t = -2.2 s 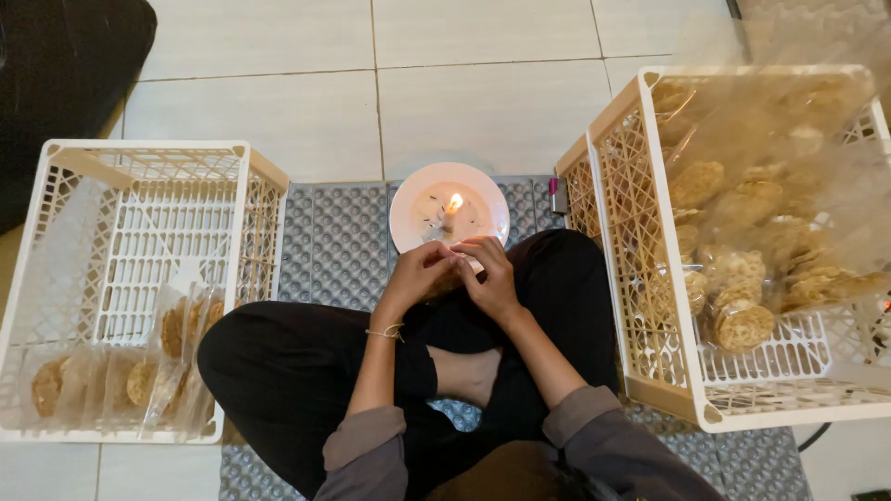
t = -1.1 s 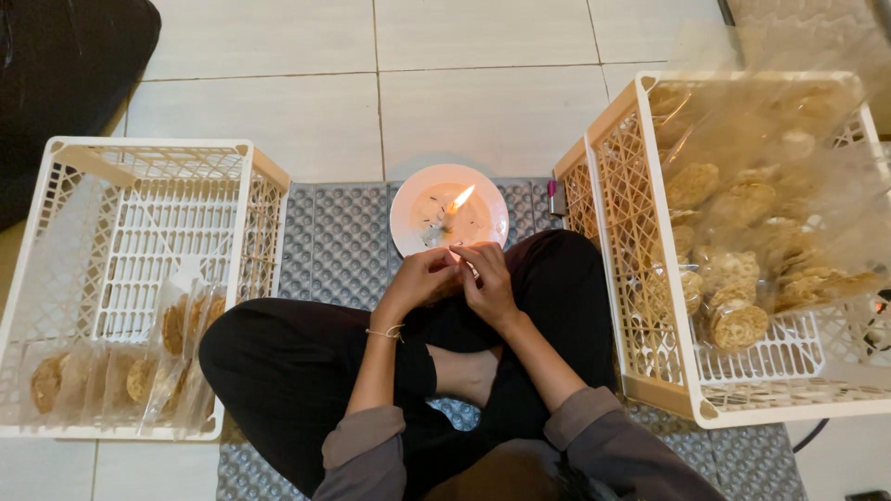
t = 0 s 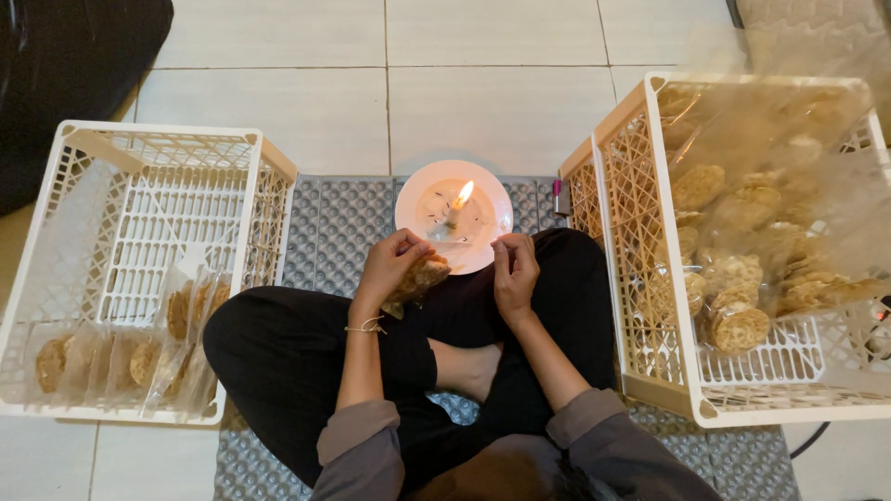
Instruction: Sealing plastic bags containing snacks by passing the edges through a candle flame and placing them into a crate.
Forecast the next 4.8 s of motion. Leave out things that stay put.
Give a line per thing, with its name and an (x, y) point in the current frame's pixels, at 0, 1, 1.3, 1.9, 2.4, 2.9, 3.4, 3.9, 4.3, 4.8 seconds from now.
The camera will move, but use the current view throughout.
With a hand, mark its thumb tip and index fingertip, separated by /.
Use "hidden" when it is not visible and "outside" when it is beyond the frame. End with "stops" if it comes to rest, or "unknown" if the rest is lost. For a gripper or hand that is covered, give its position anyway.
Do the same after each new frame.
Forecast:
clear plastic bag of round crackers: (422, 276) (431, 259) (428, 263) (386, 279) (29, 312) (25, 322) (106, 325) (121, 322) (113, 332) (73, 417)
left hand: (433, 247)/(432, 248) (400, 220)/(402, 224) (405, 225)/(393, 211) (385, 256)/(385, 252) (111, 253)/(109, 257) (73, 281)/(75, 286) (138, 298)/(139, 304) (156, 306)/(156, 302) (136, 320)/(153, 315) (132, 299)/(116, 288)
right hand: (500, 240)/(494, 247) (435, 265)/(451, 263) (443, 268)/(443, 251) (438, 273)/(432, 253) (459, 252)/(458, 252) (466, 258)/(469, 261) (464, 259)/(467, 259) (445, 257)/(448, 255) (437, 266)/(440, 267) (447, 264)/(467, 275)

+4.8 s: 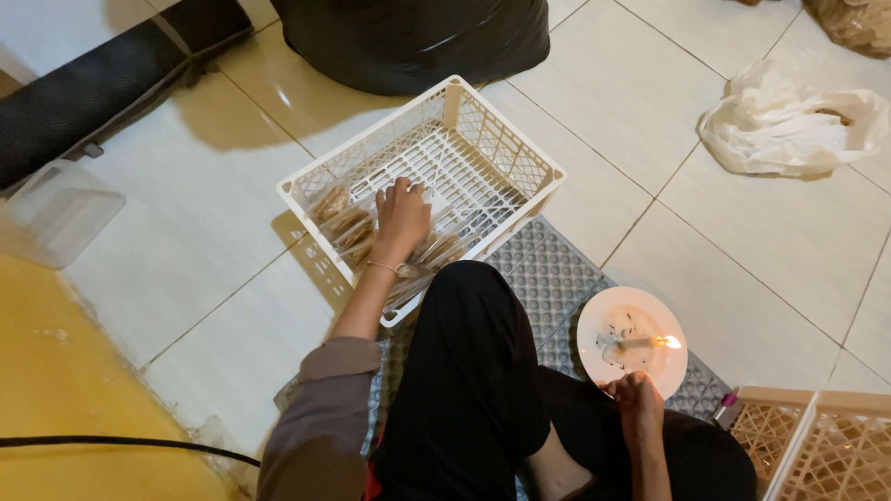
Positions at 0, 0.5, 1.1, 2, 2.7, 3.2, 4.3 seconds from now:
left hand: (426, 204)/(422, 188) (549, 269)/(554, 248) (565, 330)/(568, 315) (572, 317)/(569, 306) (585, 326)/(582, 316) (587, 330)/(582, 321) outside/(776, 489)
right hand: (632, 373)/(642, 396) (664, 375)/(668, 386) outside/(833, 490) outside outside outside outside

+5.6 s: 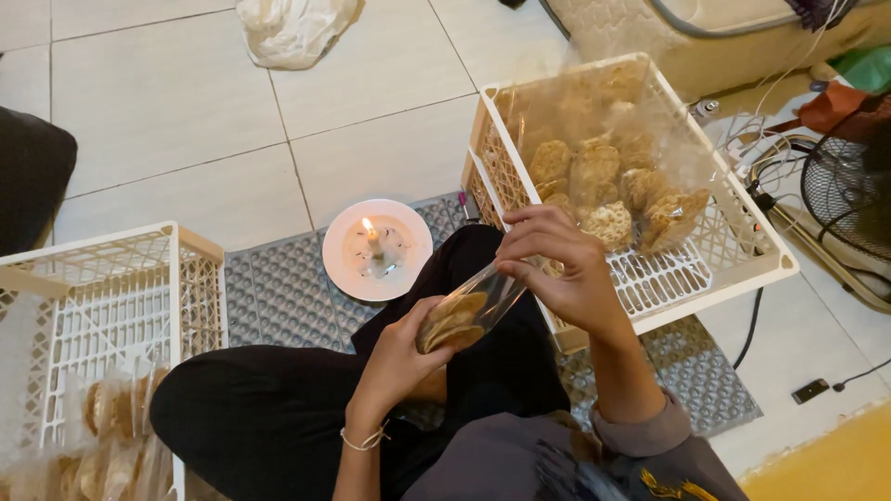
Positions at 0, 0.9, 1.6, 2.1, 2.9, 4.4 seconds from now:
clear plastic bag of round crackers: (464, 313) (474, 280) (470, 290) (462, 300) stops
left hand: (453, 350)/(453, 302) (457, 319)/(428, 267) (461, 326)/(439, 274) (448, 323)/(433, 268) (450, 319)/(435, 265) (489, 335)/(450, 300)
right hand: (495, 265)/(499, 266) (458, 341)/(459, 271) (455, 358)/(446, 282) (468, 369)/(446, 284) (457, 339)/(447, 282) (478, 283)/(487, 244)

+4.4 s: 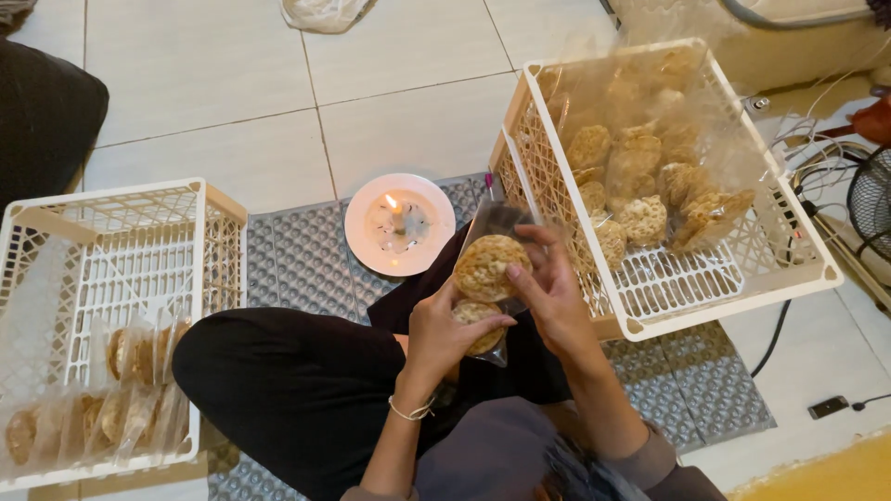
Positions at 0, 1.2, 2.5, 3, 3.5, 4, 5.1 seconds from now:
clear plastic bag of round crackers: (489, 281) (487, 295) (441, 294) (435, 294) (430, 292) (427, 295) (436, 303)
left hand: (514, 321)/(477, 282) (496, 344)/(477, 279) (420, 284)/(417, 278) (399, 282)/(404, 278) (399, 285)/(404, 273) (400, 288)/(403, 280) (431, 285)/(429, 288)
right hand: (508, 267)/(520, 228) (535, 248)/(494, 242) (473, 263)/(463, 260) (470, 264)/(471, 254) (462, 268)/(456, 254) (458, 275)/(454, 268) (452, 280)/(446, 274)

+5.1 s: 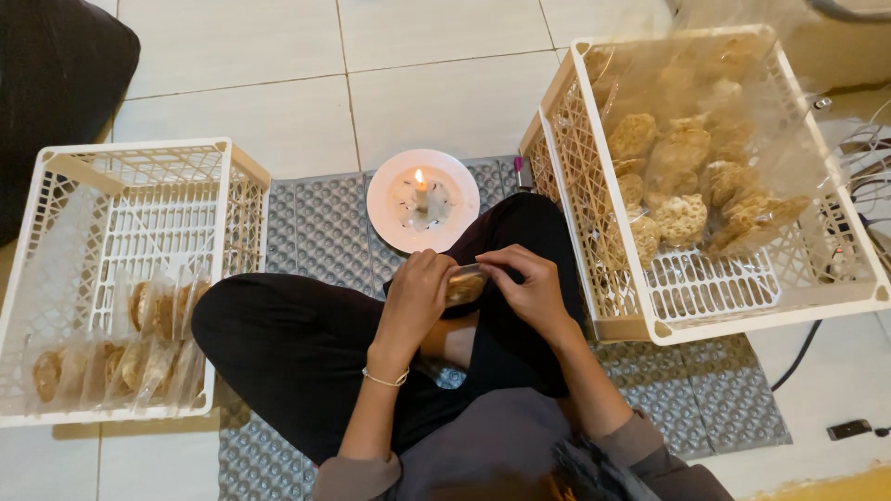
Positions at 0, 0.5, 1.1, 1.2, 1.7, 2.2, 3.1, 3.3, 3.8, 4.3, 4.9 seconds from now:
clear plastic bag of round crackers: (464, 287) (465, 291) (459, 296) (457, 297) (455, 297) (454, 297) (448, 301) (447, 301) (455, 296) (447, 284) (453, 276)
left hand: (460, 268)/(457, 271) (457, 272)/(452, 278) (451, 275)/(445, 283) (449, 276)/(445, 282) (448, 278)/(443, 281) (445, 274)/(444, 281) (446, 274)/(453, 283) (446, 276)/(453, 286) (450, 280)/(448, 282) (439, 266)/(443, 268) (426, 239)/(431, 228)
right hand: (483, 265)/(477, 258) (481, 265)/(473, 260) (476, 273)/(470, 268) (474, 274)/(468, 269) (469, 277)/(462, 265) (472, 272)/(462, 265) (463, 283)/(460, 271) (463, 279)/(460, 277) (466, 272)/(462, 270) (468, 265)/(462, 259) (480, 236)/(474, 239)

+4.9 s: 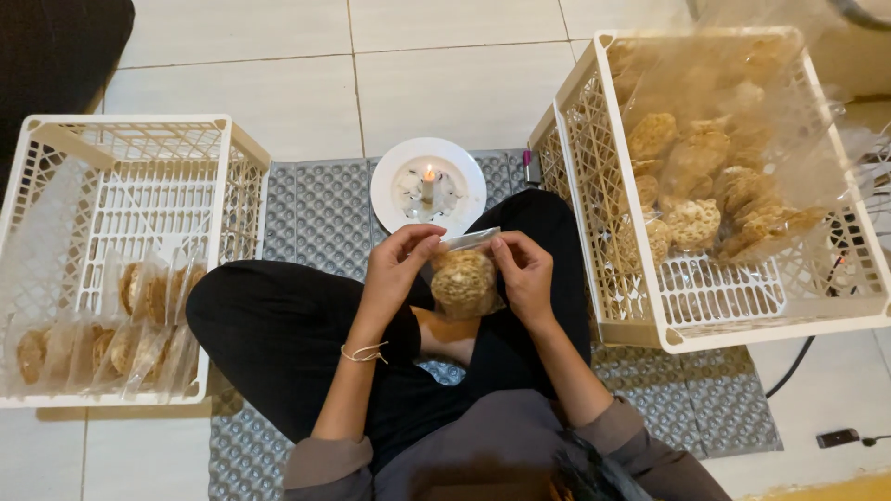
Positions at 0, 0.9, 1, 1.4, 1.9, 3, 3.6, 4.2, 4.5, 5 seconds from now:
clear plastic bag of round crackers: (464, 277) (436, 235) (433, 232) (427, 226) (420, 223) (419, 221) (420, 219) stops
left hand: (438, 238)/(443, 226) (395, 198)/(400, 198) (392, 194)/(395, 195) (386, 193)/(389, 195) (384, 197)/(385, 199) (381, 197)/(383, 197) (382, 197)/(383, 198) (386, 191)/(388, 192) stops
right hand: (492, 237)/(486, 239) (460, 188)/(456, 193) (454, 183)/(450, 189) (447, 181)/(442, 186) (440, 181)/(436, 185) (436, 178)/(435, 183) (437, 176)/(435, 180) (440, 174)/(437, 178) stops

